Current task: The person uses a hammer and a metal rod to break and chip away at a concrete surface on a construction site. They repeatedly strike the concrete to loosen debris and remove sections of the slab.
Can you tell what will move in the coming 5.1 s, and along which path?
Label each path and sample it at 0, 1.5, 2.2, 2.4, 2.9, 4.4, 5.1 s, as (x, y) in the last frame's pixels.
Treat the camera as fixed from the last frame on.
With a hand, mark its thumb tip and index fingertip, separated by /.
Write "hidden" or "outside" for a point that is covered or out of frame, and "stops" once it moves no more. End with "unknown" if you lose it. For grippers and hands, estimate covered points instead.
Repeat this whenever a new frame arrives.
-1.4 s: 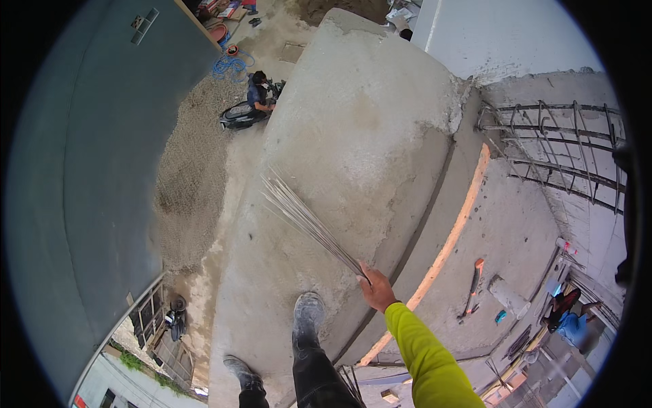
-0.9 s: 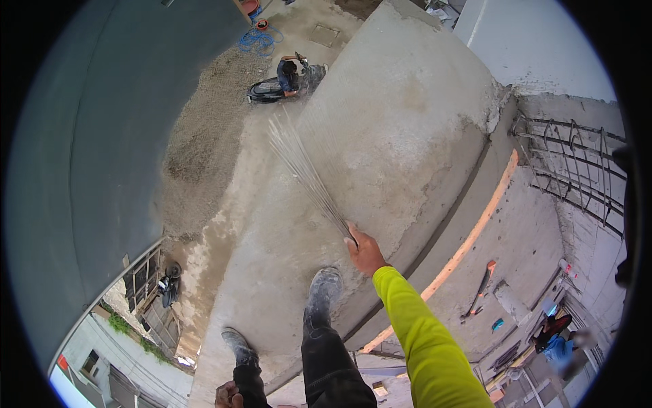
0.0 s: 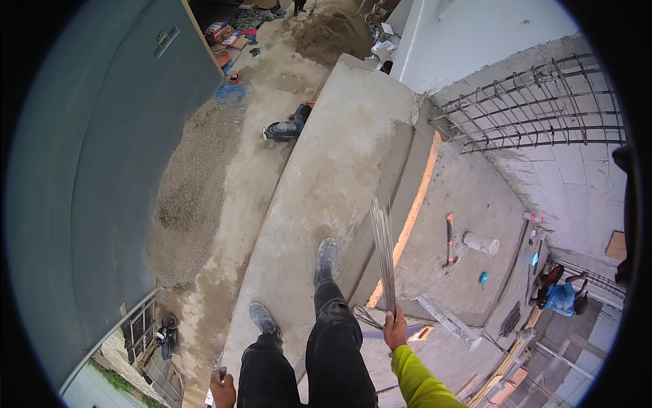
stick broom: (385, 255) (375, 199) (310, 233) (361, 229) (335, 238) (243, 322) (316, 334)
left hand: (227, 377)/(224, 370) (267, 317)/(263, 312) (276, 319)/(276, 311) (263, 330)/(264, 323) (263, 354)/(265, 346) (259, 394)/(262, 387) (252, 405)/(254, 399)
right hand: (388, 315)/(392, 306) (364, 236)/(370, 232) (329, 269)/(332, 259) (350, 266)/(359, 260) (316, 273)/(322, 265) (268, 343)/(266, 335) (302, 359)/(309, 353)

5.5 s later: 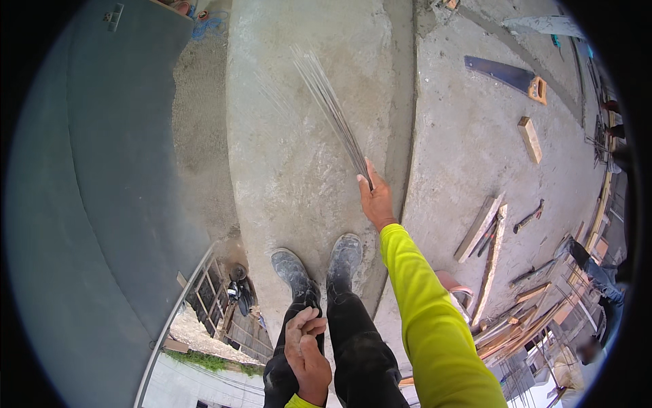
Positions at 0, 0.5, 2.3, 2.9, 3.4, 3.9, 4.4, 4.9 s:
stick broom: (335, 117) (374, 162) (359, 145) (376, 199) (331, 209) (392, 226) (354, 257) (282, 302)
left hand: (303, 333)/(310, 311) (323, 340)/(318, 326) (323, 357)/(325, 340) (327, 366)/(328, 352) (323, 375)/(326, 360) (316, 374)/(316, 362) (319, 387)/(320, 375) (321, 384)/(320, 373)
right hand: (360, 177)/(367, 158) (384, 233)/(393, 214) (364, 209)/(368, 192) (376, 257)/(379, 245) (346, 249)/(348, 233) (388, 276)/(394, 263) (357, 302)/(360, 292) (322, 312)/(316, 302)

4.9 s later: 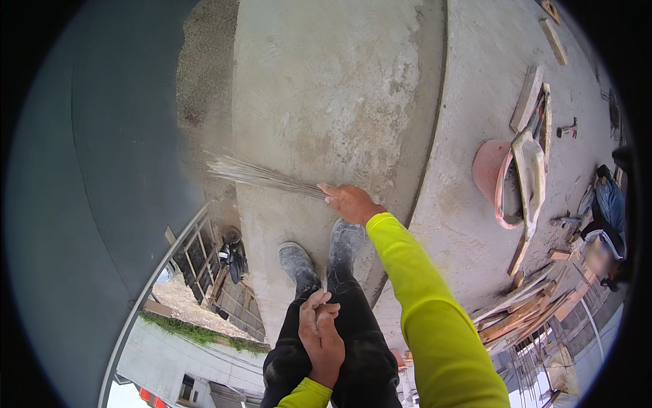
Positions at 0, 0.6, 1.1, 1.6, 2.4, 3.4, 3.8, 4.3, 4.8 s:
stick broom: (270, 178) (330, 157) (284, 177) (420, 184) (298, 278) outside outside (336, 235) (299, 245)
left hand: (326, 315)/(325, 291) (306, 332)/(308, 311) (298, 342)/(299, 321) (292, 358)/(292, 340) (285, 375)/(284, 361) unknown
right hand: (331, 201)/(323, 185) (375, 212)/(378, 192) (324, 230)/(319, 213) (405, 246)/(414, 233) (326, 337)/(332, 320) outside outside (261, 251)/(267, 247) (238, 245)/(240, 247)

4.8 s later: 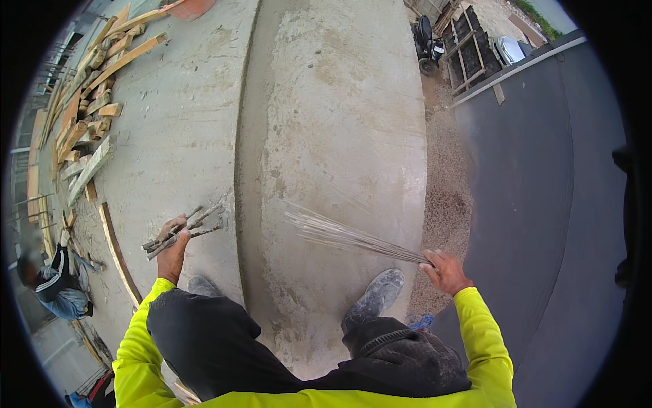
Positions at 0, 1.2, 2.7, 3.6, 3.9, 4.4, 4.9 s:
stick broom: (357, 240) (462, 110) (227, 57) (370, 34) (388, 16) (325, 65) outside
left hand: (186, 234)/(183, 221) (182, 229)/(178, 219) (199, 248)/(192, 232) (159, 237)/(164, 228) (218, 83)/(205, 67) (243, 70)/(216, 70) (234, 79)/(209, 77)
right hand: (425, 265)/(426, 252) (475, 155)/(479, 149) (259, 72)/(260, 62) (412, 72)/(412, 58) (415, 47)/(418, 41) (407, 60)/(393, 53) (422, 5)/(425, 4)

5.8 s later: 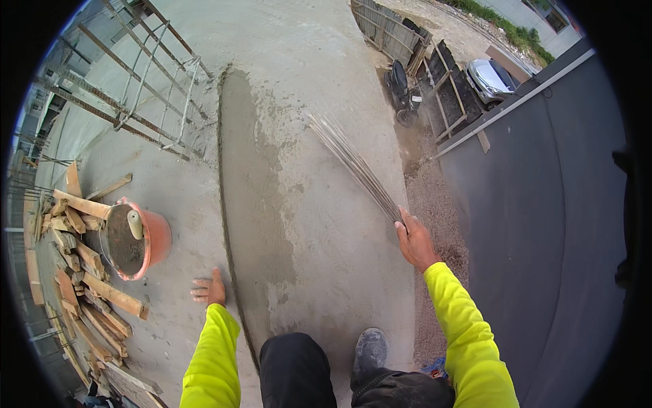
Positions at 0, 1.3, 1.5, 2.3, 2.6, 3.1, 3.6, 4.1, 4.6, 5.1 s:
stick broom: (359, 170) (352, 140) (467, 179) (409, 161) (259, 107) (423, 67) (328, 111) (307, 239) (137, 271) (109, 280)
right hand: (397, 223)/(400, 205) (378, 177)/(381, 159) (440, 216)/(451, 208) (473, 165)/(469, 148) (263, 68)/(269, 64) (390, 49)/(403, 52) (335, 31)/(338, 37) (249, 8)/(239, 40) (37, 232)/(51, 222) (126, 43)/(114, 76)

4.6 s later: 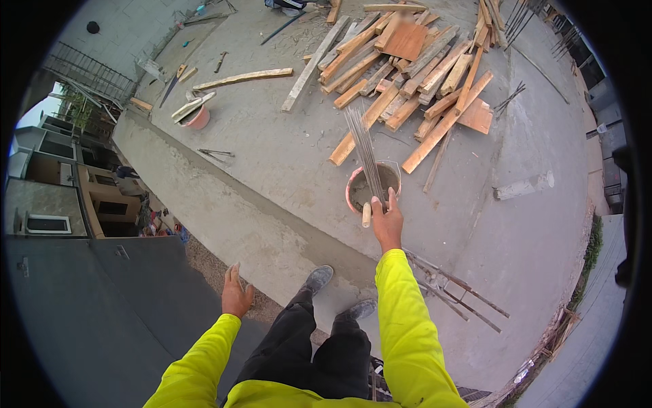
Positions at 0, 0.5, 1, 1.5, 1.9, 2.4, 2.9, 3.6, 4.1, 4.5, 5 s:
stick broom: (367, 158) (371, 126) stops
metal chisel rod: hidden hidden hidden (199, 96) (199, 96) (199, 96) (199, 96) (202, 95) (189, 87) (251, 73) (251, 57)
left hand: (250, 287)/(236, 263) (261, 360)/(264, 363) (174, 232)/(180, 236) (191, 220)/(198, 229) (192, 196)/(198, 203) (155, 98)/(160, 102) (194, 86)/(194, 92) (205, 93)/(201, 98) (190, 79)/(192, 85) (248, 63)/(261, 62) (246, 45)/(258, 46)
right hand: (376, 200)/(388, 191) (372, 314)/(380, 297) (384, 280)/(390, 269) (332, 67)/(332, 64) (260, 44)/(262, 44) (251, 37)/(254, 39) (228, 44)/(232, 45) (229, 54)/(231, 53) (233, 14)/(234, 10) (193, 44)/(193, 43) (160, 74)/(159, 76)

